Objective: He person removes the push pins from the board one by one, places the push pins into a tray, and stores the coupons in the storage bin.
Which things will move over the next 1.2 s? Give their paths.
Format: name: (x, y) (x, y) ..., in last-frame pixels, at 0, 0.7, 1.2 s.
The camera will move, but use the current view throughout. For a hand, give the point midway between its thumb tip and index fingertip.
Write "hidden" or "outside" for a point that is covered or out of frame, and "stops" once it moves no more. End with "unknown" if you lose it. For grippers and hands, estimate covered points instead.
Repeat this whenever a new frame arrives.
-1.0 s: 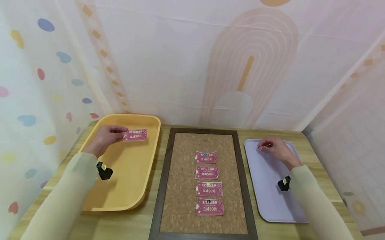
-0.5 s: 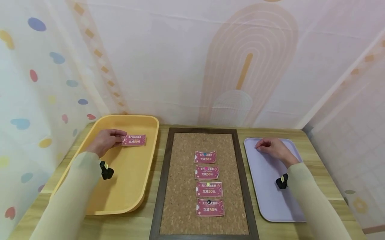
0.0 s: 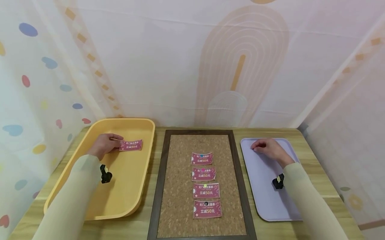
left hand: (115, 141) (115, 131) (128, 136)
right hand: (243, 148) (242, 144) (237, 142)

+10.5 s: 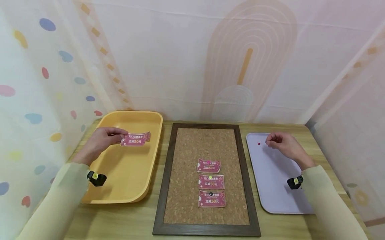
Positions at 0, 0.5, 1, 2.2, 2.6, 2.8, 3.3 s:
pink coupon: (133, 140) (136, 141) (138, 143) (138, 147) (138, 147) (138, 147) hidden
left hand: (118, 135) (122, 136) (124, 138) (118, 135) (127, 135) (133, 135) (155, 143)
right hand: (258, 142) (255, 144) (252, 146) (251, 146) (246, 146) (244, 146) (234, 148)

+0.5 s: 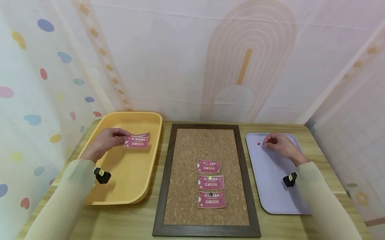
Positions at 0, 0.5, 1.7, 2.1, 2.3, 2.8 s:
left hand: (121, 137) (123, 139) (117, 136) (126, 136) (133, 136) (154, 144)
right hand: (255, 144) (252, 146) (251, 146) (246, 146) (244, 146) (234, 148)

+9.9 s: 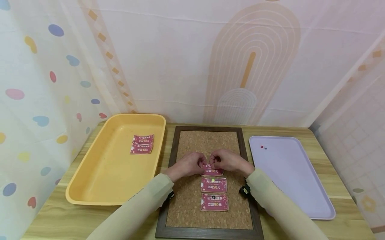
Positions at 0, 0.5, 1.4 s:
pink coupon: (212, 170) (212, 170) (206, 159)
pink push pin: (212, 165) (215, 164) (226, 154)
left hand: (196, 168) (196, 166) (191, 155)
right hand: (203, 165) (205, 163) (217, 154)

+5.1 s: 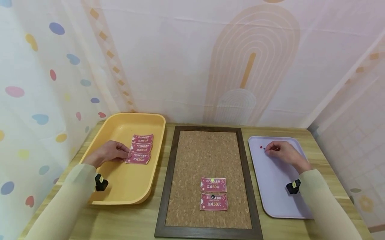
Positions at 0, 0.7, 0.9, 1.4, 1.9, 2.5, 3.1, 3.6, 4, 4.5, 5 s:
left hand: (124, 155) (118, 150) (117, 146) (129, 141) (147, 152) (173, 168) (185, 173) (190, 171) (192, 175) (194, 175) (194, 177)
right hand: (257, 152) (255, 153) (256, 153) (254, 148) (248, 151) (232, 161) (218, 169) (210, 173) (207, 175) (204, 177) (204, 178)

